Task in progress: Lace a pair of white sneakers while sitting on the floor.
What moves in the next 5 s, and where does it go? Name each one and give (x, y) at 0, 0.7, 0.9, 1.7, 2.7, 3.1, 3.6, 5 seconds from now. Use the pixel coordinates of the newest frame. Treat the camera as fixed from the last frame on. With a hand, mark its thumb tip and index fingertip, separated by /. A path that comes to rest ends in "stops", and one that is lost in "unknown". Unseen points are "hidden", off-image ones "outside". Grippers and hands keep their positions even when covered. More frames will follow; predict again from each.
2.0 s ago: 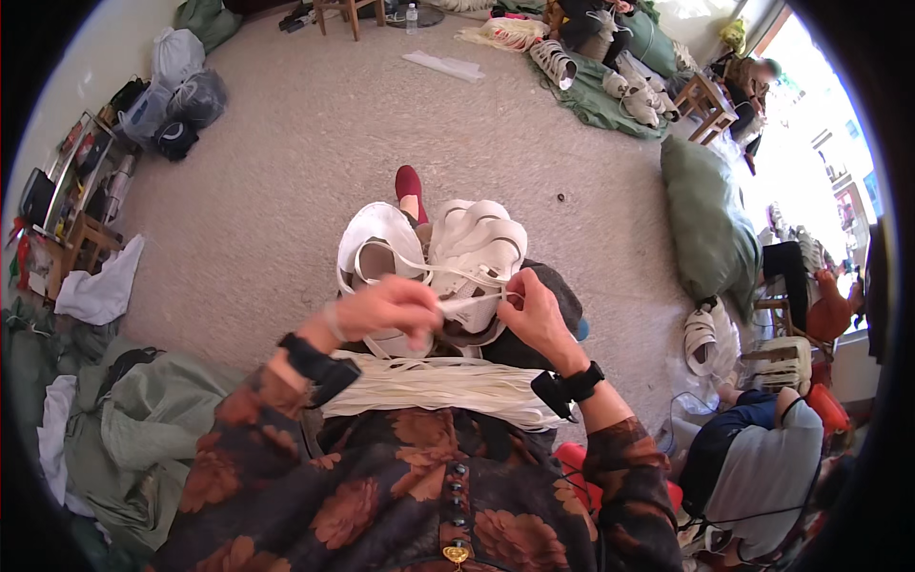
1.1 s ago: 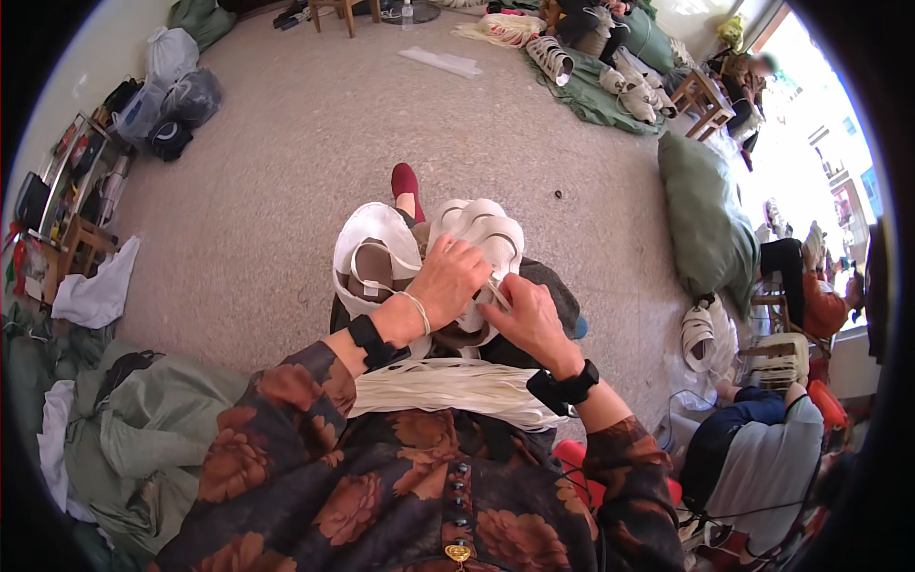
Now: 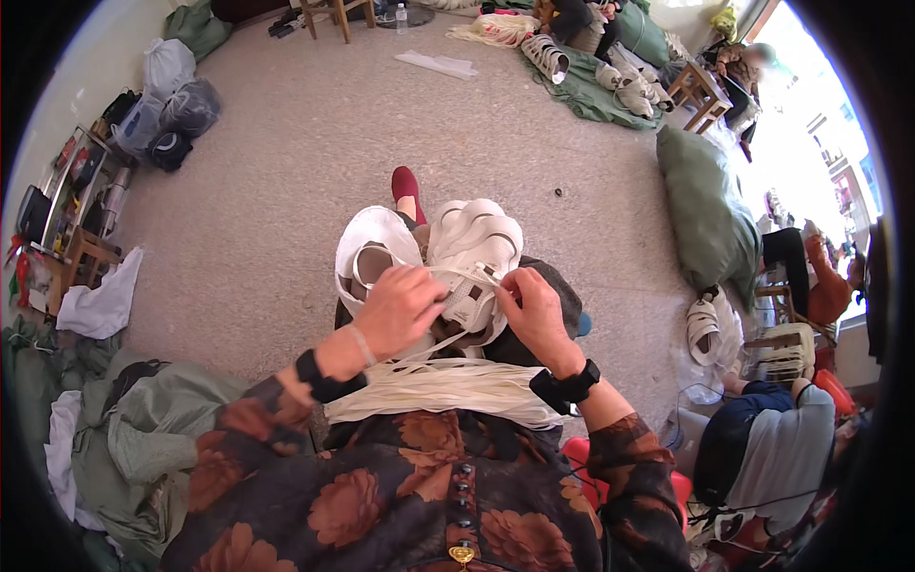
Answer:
white shoelace: (466, 277) (471, 275) (475, 277) (493, 282) (461, 261) (514, 268) (515, 274) (485, 271)
left hand: (439, 314)/(436, 299) (478, 320)/(477, 311) (477, 322)/(477, 316) (469, 282)/(476, 267) (395, 268)/(400, 260) (459, 270)/(464, 266) (443, 258)/(442, 258) (470, 275)/(469, 262)
right hand: (500, 293)/(508, 287) (503, 276)/(501, 289) (503, 278)/(500, 285) (515, 285)/(508, 282) (515, 266)/(516, 256) (606, 243)/(600, 239) (630, 293)/(623, 292) (496, 297)/(490, 284)

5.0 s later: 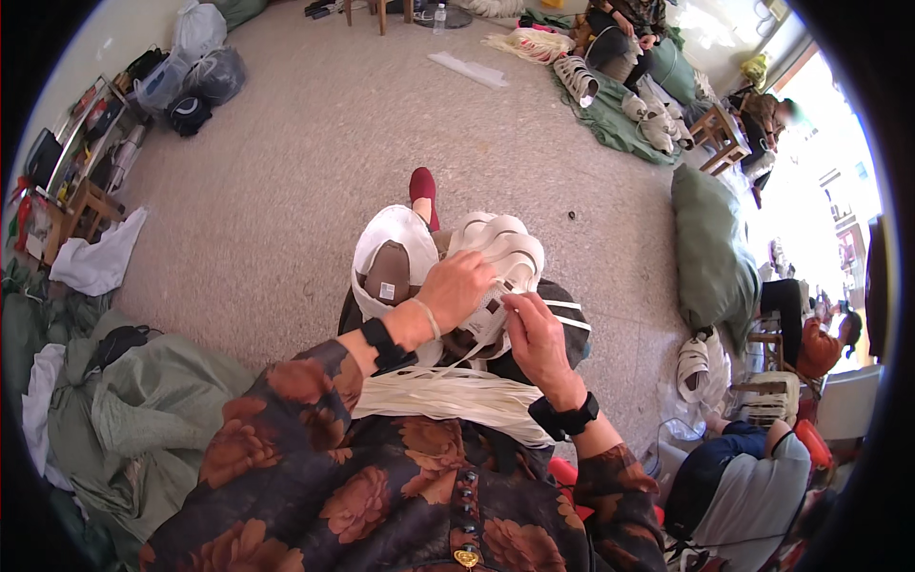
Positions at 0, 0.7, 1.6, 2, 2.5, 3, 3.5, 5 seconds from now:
white shoelace: (503, 287) (502, 286) (512, 298) (501, 303) (506, 309) (506, 311) (506, 307) (530, 307)
left hand: (487, 288)/(487, 276) (483, 281)/(489, 276) (487, 280)/(500, 273) (477, 315)/(482, 303) (486, 307)/(482, 292) (492, 306)/(490, 302) (500, 293)/(496, 295) (482, 331)/(476, 319)
right hand: (512, 314)/(508, 301) (493, 292)/(499, 292) (545, 323)/(546, 313) (509, 334)/(519, 335) (538, 355)/(550, 363) (523, 349)/(533, 354) (516, 333)/(524, 338) (627, 337)/(614, 359)

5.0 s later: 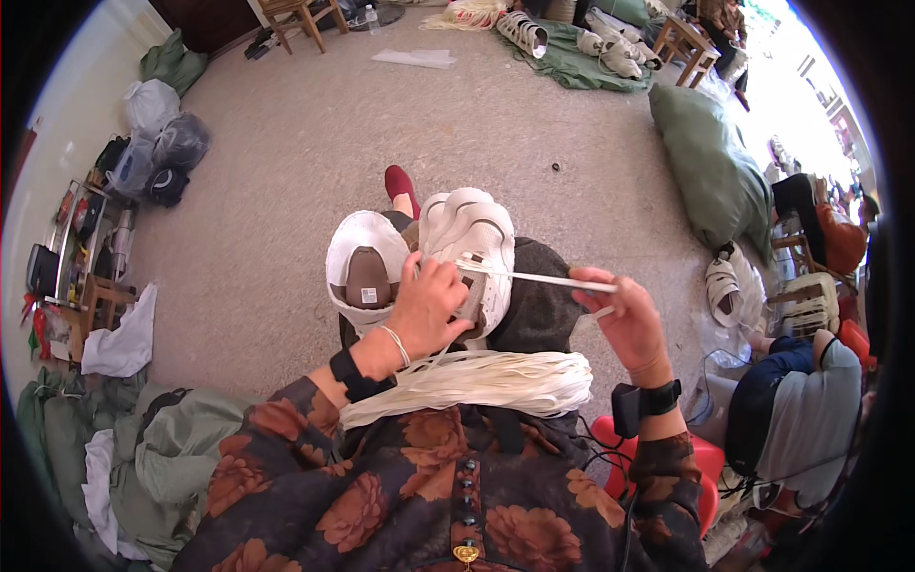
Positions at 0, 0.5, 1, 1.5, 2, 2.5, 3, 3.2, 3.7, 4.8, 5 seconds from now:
white shoelace: (503, 275) (506, 270) (507, 274) (522, 272) (476, 272) (464, 271) (466, 270) (465, 268) (460, 282) (479, 273) (459, 275)
left hand: (467, 312)/(457, 301) (460, 324)/(461, 315) (449, 281)/(451, 271) (470, 275)/(474, 271) (457, 292)/(458, 281) (485, 299)/(488, 282) (483, 294)/(492, 289) (485, 290)/(494, 288) (414, 316)/(412, 315) (458, 292)/(456, 284) (413, 313)/(409, 307)
right hand: (615, 280)/(606, 307) (689, 265)/(681, 276) (734, 284)/(722, 275) (752, 305)/(747, 306) (510, 293)/(508, 294) (501, 294)/(506, 291) (508, 289)/(511, 289) (501, 288)/(508, 287) (492, 309)/(504, 278) (489, 302)/(504, 282) (490, 297)/(502, 278)

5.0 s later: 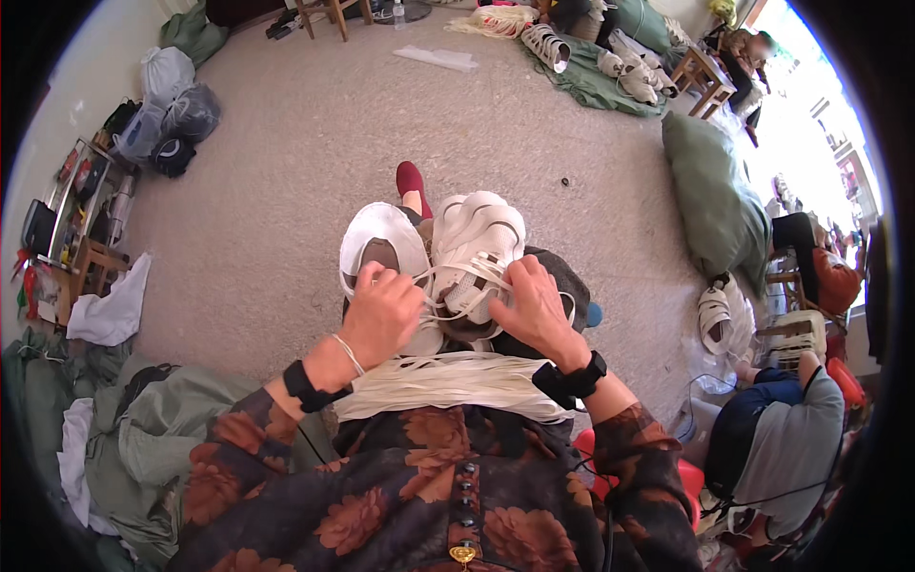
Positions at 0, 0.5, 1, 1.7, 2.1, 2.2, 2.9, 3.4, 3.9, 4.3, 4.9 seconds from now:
white shoelace: (472, 276) (489, 276) (466, 288) (488, 276) (493, 271) (500, 271) (503, 273) (491, 260) (486, 261) (478, 258) (497, 276)
left hand: (423, 309)/(420, 302) (458, 294)/(463, 287) (289, 356)/(283, 355) (470, 274)/(478, 261) (412, 283)/(419, 276) (422, 279)/(429, 274) (466, 259)/(462, 259) (468, 259)/(464, 258) (460, 283)/(464, 258) (460, 267)/(461, 251) (463, 273)/(458, 259)
right hand: (499, 301)/(513, 283) (505, 305)/(515, 292) (507, 304)/(516, 282) (490, 280)/(488, 263) (579, 254)/(565, 260) (604, 253)/(590, 257) (585, 280)/(583, 265) (490, 285)/(484, 273) (488, 282)/(486, 276) (473, 277)/(480, 276) (580, 317)/(582, 318)

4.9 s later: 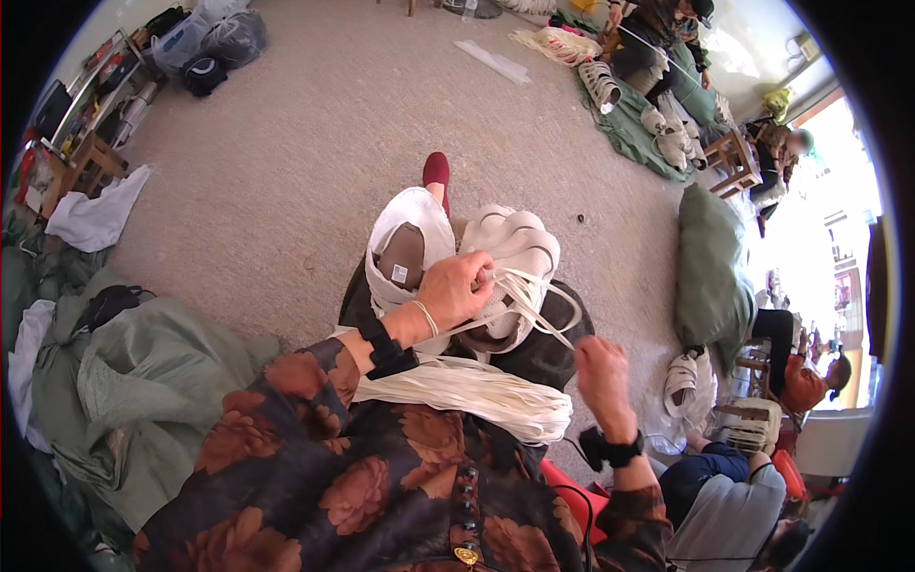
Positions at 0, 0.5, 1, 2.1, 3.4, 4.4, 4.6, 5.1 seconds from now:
white shoelace: (520, 296) (524, 302) (515, 296) (522, 304) (524, 316) (519, 295) stops
left hand: (491, 284)/(490, 269) (510, 278)/(518, 269) (494, 295)/(500, 286) (496, 294)/(495, 283) (475, 316)/(479, 308) (490, 306)/(503, 299) stops
right hand: (583, 355)/(584, 356) (592, 358)/(597, 345) (520, 327)/(530, 333) (584, 359)/(584, 360) (711, 384)/(709, 380) (524, 319)/(528, 320) (517, 317)/(518, 318) (520, 319)/(521, 319)

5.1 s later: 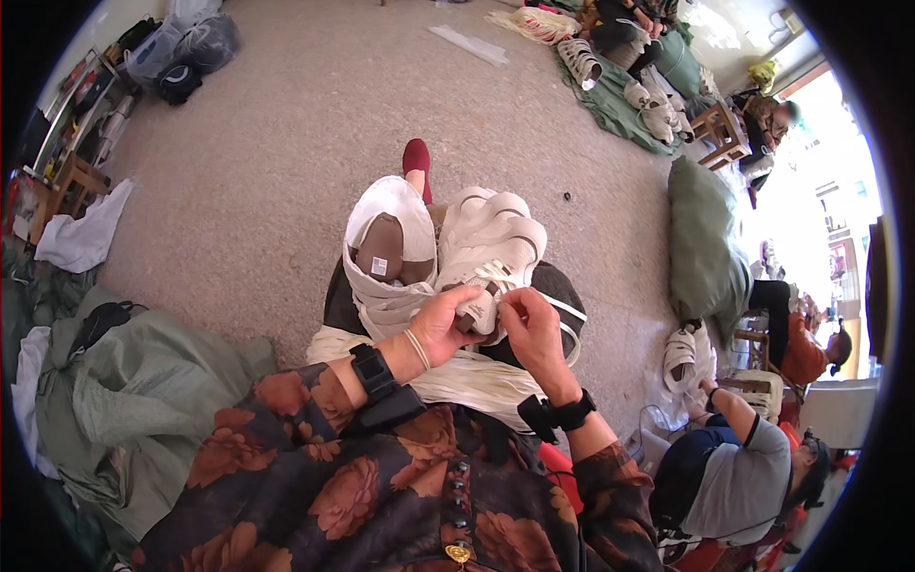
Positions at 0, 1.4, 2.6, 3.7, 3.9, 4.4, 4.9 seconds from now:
white shoelace: (496, 277) (472, 277) (466, 278) (477, 281) (473, 275) (459, 265) (454, 270)
right hand: (504, 304)/(505, 304) (485, 158)/(484, 159) (496, 268)/(488, 288) (546, 349)/(548, 355) (557, 325)/(560, 328) (501, 279)/(502, 277) (492, 277)/(495, 277)

